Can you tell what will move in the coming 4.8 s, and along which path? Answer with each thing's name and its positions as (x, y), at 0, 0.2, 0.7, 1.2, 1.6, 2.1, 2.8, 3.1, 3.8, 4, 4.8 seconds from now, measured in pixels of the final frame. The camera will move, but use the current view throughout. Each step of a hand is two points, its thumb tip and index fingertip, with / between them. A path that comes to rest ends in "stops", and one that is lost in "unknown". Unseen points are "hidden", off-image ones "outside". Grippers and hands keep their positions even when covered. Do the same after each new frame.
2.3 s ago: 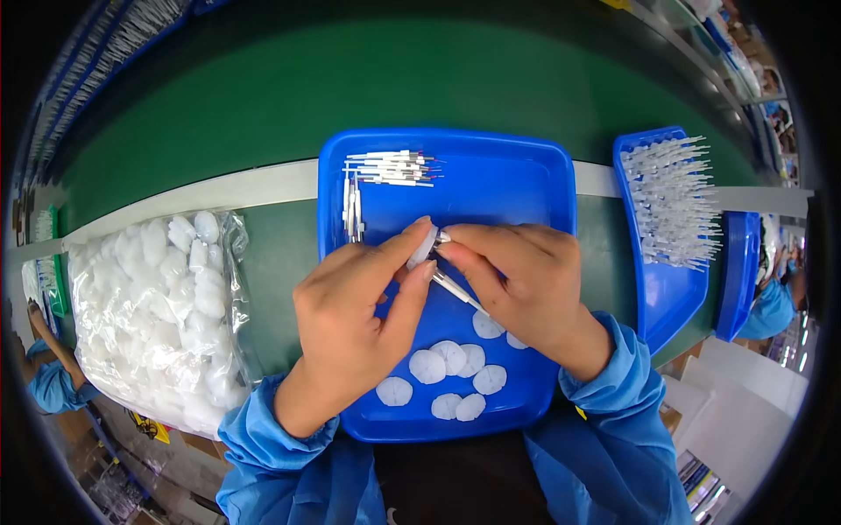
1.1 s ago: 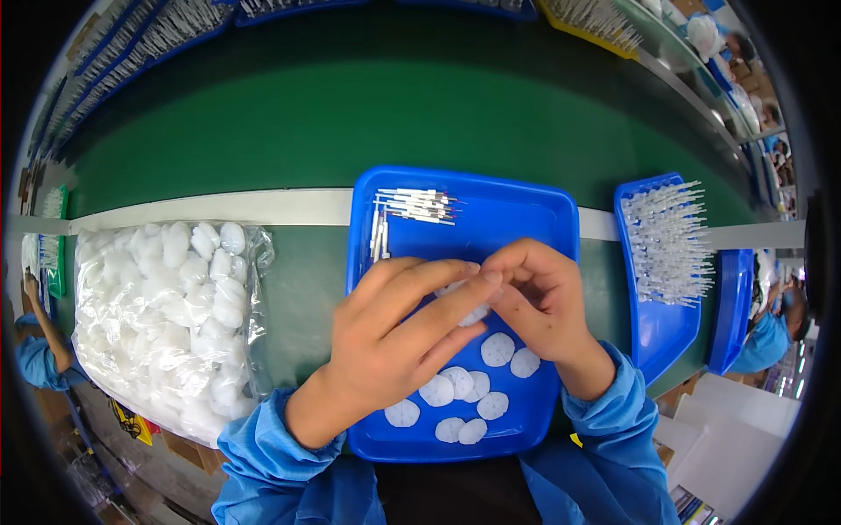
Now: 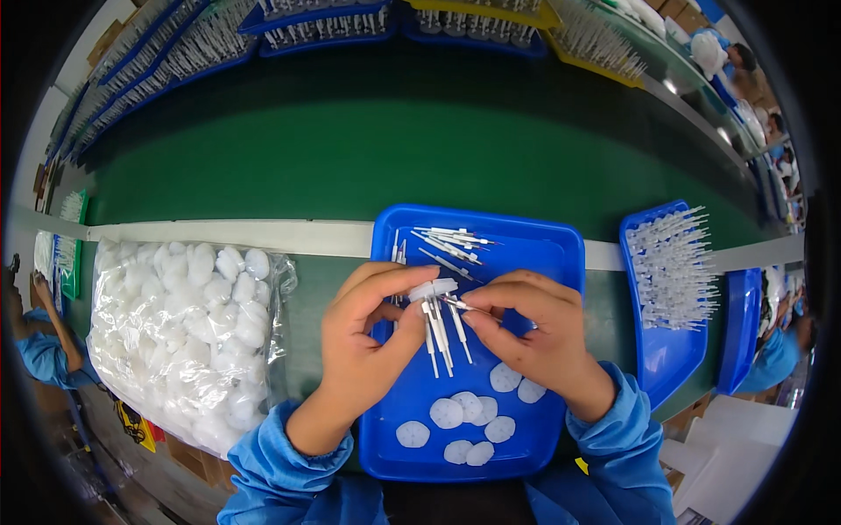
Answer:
white perforated plastic disc: (432, 289) (428, 286) (430, 288) (430, 289) (435, 292) (440, 298) (432, 306) (454, 324) (461, 328) (464, 329) (469, 351)
left hand: (416, 308)/(430, 271) (417, 306)/(429, 270) (419, 309)/(433, 271) (415, 308)/(430, 272) (421, 311)/(440, 275) (425, 317)/(443, 284) (448, 330)/(438, 276) (455, 346)/(462, 301) (456, 349)/(468, 307) (460, 355)/(473, 296) (445, 366)/(456, 349)
right hand: (471, 320)/(469, 297) (473, 316)/(472, 295) (468, 320)/(467, 302) (473, 316)/(472, 299) (470, 316)/(469, 299) (469, 311)/(480, 298) (488, 306)/(491, 270) (470, 336)/(467, 298) (473, 342)/(475, 310) (479, 330)/(482, 312) (494, 363)/(492, 348)

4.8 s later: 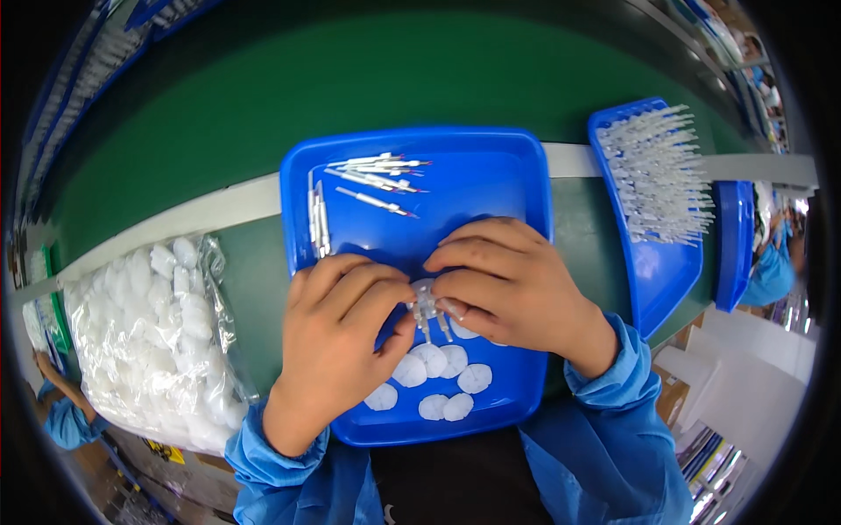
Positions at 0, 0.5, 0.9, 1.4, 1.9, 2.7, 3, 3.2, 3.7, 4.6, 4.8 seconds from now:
white perforated plastic disc: (423, 294) (492, 296) (655, 246) stops
white perforated plastic disc: (409, 370) (409, 370) (409, 370) (423, 367) (401, 355) (384, 219) (357, 203) (374, 219) (362, 215) (390, 233) (390, 236)
white pin with wire tip: (376, 202) (376, 202) (376, 202) (376, 202) (385, 204) (439, 235) (458, 231) (423, 229) stops
left hand: (398, 317)/(404, 298) (379, 315)/(389, 300) (394, 330)/(409, 312) (422, 378)/(429, 339) (407, 369)/(400, 333) (380, 237)/(375, 186) (360, 234)/(362, 198) (356, 243)/(377, 212) (362, 230)/(359, 178) (388, 252)/(391, 205) (394, 264)/(386, 205)
right hand: (454, 304)/(446, 289) (510, 319)/(524, 303) (648, 273)/(657, 266) (563, 296)/(569, 291) (402, 216)/(389, 197) (434, 241)/(428, 222) (446, 247)/(447, 222) (432, 245)/(422, 218) (430, 247)/(420, 221) (422, 238)/(437, 222) (434, 245)/(446, 221)

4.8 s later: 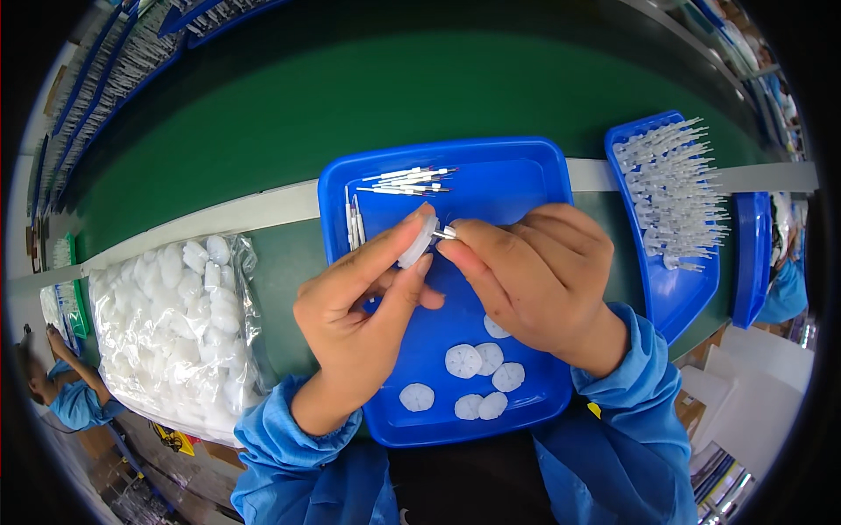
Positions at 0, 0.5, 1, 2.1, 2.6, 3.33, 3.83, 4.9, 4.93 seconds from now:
white perforated plastic disc: (419, 241) (418, 244) (432, 248) (348, 222) (366, 219) (384, 226) (411, 246) (427, 260) (427, 261)
white pin with wire tip: (451, 234) (468, 238) (426, 213) (383, 269) (408, 266) (434, 255) hidden hidden hidden
white pin with wire tip: hidden hidden hidden (411, 185) (445, 187) (436, 234) (434, 233) hidden hidden
left hand: (421, 268)/(417, 213) (438, 278)/(411, 211) (436, 281)/(434, 220) (364, 234)/(348, 194) (380, 232)/(368, 187) (390, 241)/(386, 198) (407, 261)/(413, 220) (430, 274)/(429, 228) (430, 274)/(430, 228)
right hand: (459, 252)/(471, 229) (453, 257)/(451, 225) (462, 252)/(455, 218) (451, 195)/(442, 183) (465, 190)/(458, 179) (442, 253)/(440, 236) (431, 246)/(441, 236) (441, 268)/(439, 231) (442, 269)/(440, 230)

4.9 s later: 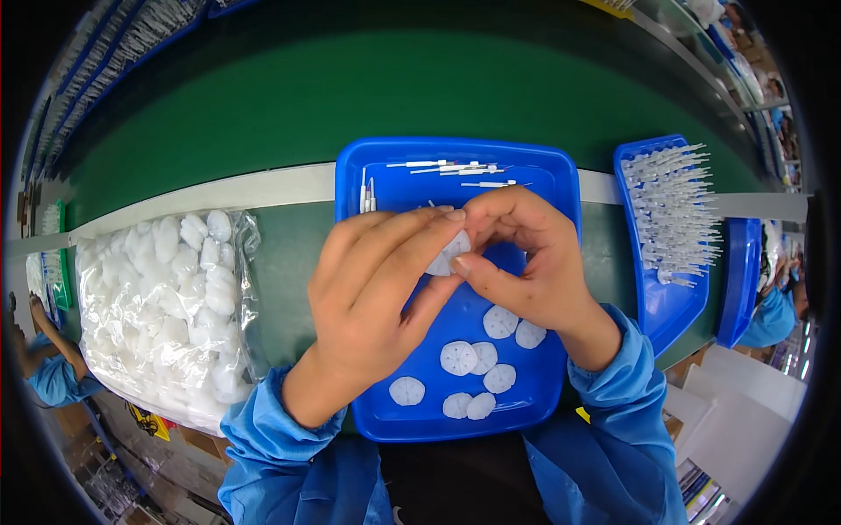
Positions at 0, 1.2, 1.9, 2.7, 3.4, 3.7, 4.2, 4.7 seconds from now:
white perforated plastic disc: (448, 252) (451, 252) (411, 243) (397, 226) (417, 245) (425, 248) (435, 258) (443, 262)
white pin with wire tip: hidden hidden (427, 295) (422, 277) hidden hidden hidden hidden
white pin with wire tip: hidden hidden (438, 282) (440, 261) (452, 284) hidden hidden hidden
white pin with wire tip: hidden hidden (489, 203) (448, 238) (442, 235) hidden hidden hidden
left hand: (444, 267)/(455, 219) (442, 276)/(456, 216) (406, 250)/(415, 212) (394, 248)/(400, 205) (419, 271)/(415, 223) (425, 273)/(423, 221) (432, 281)/(437, 230) (440, 286)/(444, 235)
right hand: (457, 263)/(460, 224) (477, 269)/(474, 233) (496, 220)/(498, 201) (453, 258)/(447, 237) (445, 251)/(450, 236) (450, 264)/(448, 223) (459, 271)/(453, 232) (465, 280)/(462, 239)

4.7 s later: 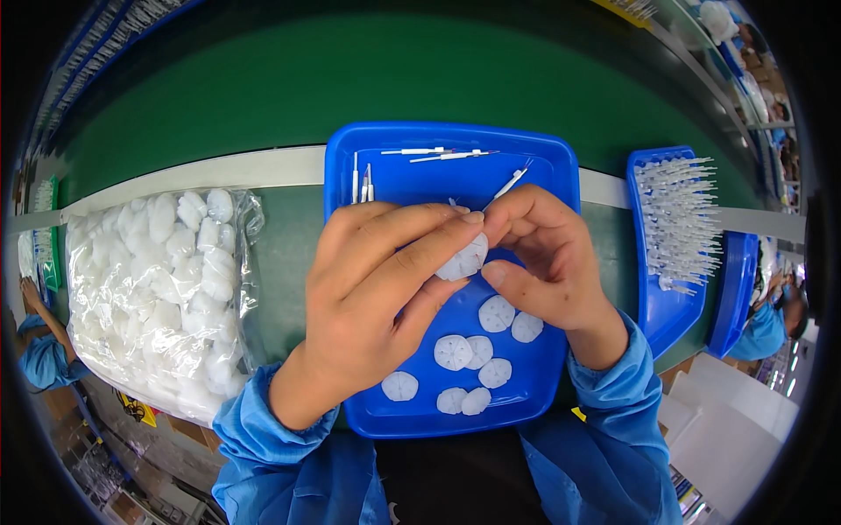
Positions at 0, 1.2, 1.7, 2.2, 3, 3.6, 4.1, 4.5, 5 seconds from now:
white perforated plastic disc: (461, 255) (432, 231) (419, 223) (427, 237) (444, 258) (455, 267) (462, 272) (411, 251) (421, 229)
white pin with wire tip: hidden (432, 298) (438, 287) hidden hidden hidden hidden (404, 315) (410, 301)
white pin with wire tip: hidden (455, 290) (443, 275) hidden hidden hidden hidden hidden hidden
white pin with wire tip: hidden (474, 283) (464, 260) hidden hidden hidden hidden hidden hidden
white pin with wire tip: (509, 184) (470, 238) (468, 238) (456, 231) hidden hidden hidden hidden hidden
white pin with wire tip: (415, 151) (415, 151) (415, 151) (415, 151) (415, 151) (415, 151) (415, 151) (415, 151) (527, 221)
left hand: (454, 279)/(467, 226) (419, 251)/(432, 207) (416, 241)/(430, 197) (419, 257)/(434, 215) (447, 283)/(457, 226) (455, 286)/(460, 236) (462, 295)/(466, 239) (424, 277)/(431, 231) (399, 266)/(434, 204)
right hand: (481, 274)/(482, 232) (478, 245)/(474, 228) (476, 256)/(469, 230) (461, 245)/(469, 234) (471, 270)/(470, 226) (473, 282)/(473, 233) (480, 275)/(480, 241) (483, 200)/(479, 185) (497, 237)/(508, 214)

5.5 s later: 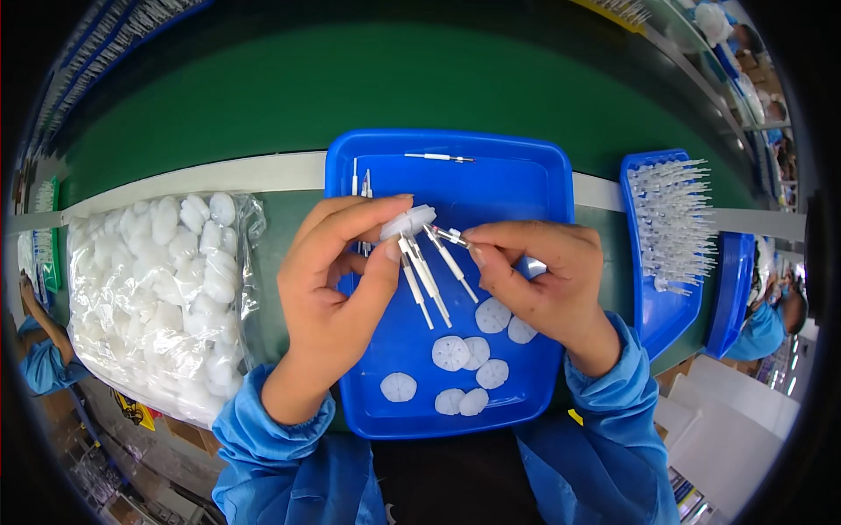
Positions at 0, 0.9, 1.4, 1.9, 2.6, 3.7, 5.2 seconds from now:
white perforated plastic disc: (407, 222) (427, 236) (434, 241) (414, 224) (399, 268) (407, 235) (420, 250)
white pin with wire tip: (463, 240) (457, 250) (468, 241) (456, 246) (452, 280) (453, 248) (447, 243)
left hand: (396, 249)/(404, 203) (412, 257)/(426, 217) (422, 266)/(433, 221) (401, 245)/(411, 202) (419, 275)/(412, 237) (398, 263)/(413, 204) (411, 274)/(420, 231)
right hand: (473, 256)/(472, 238) (460, 269)/(473, 255) (462, 256)/(481, 250) (466, 275)/(468, 248) (475, 292)/(469, 265) (456, 266)/(459, 244) (447, 257)/(467, 245)

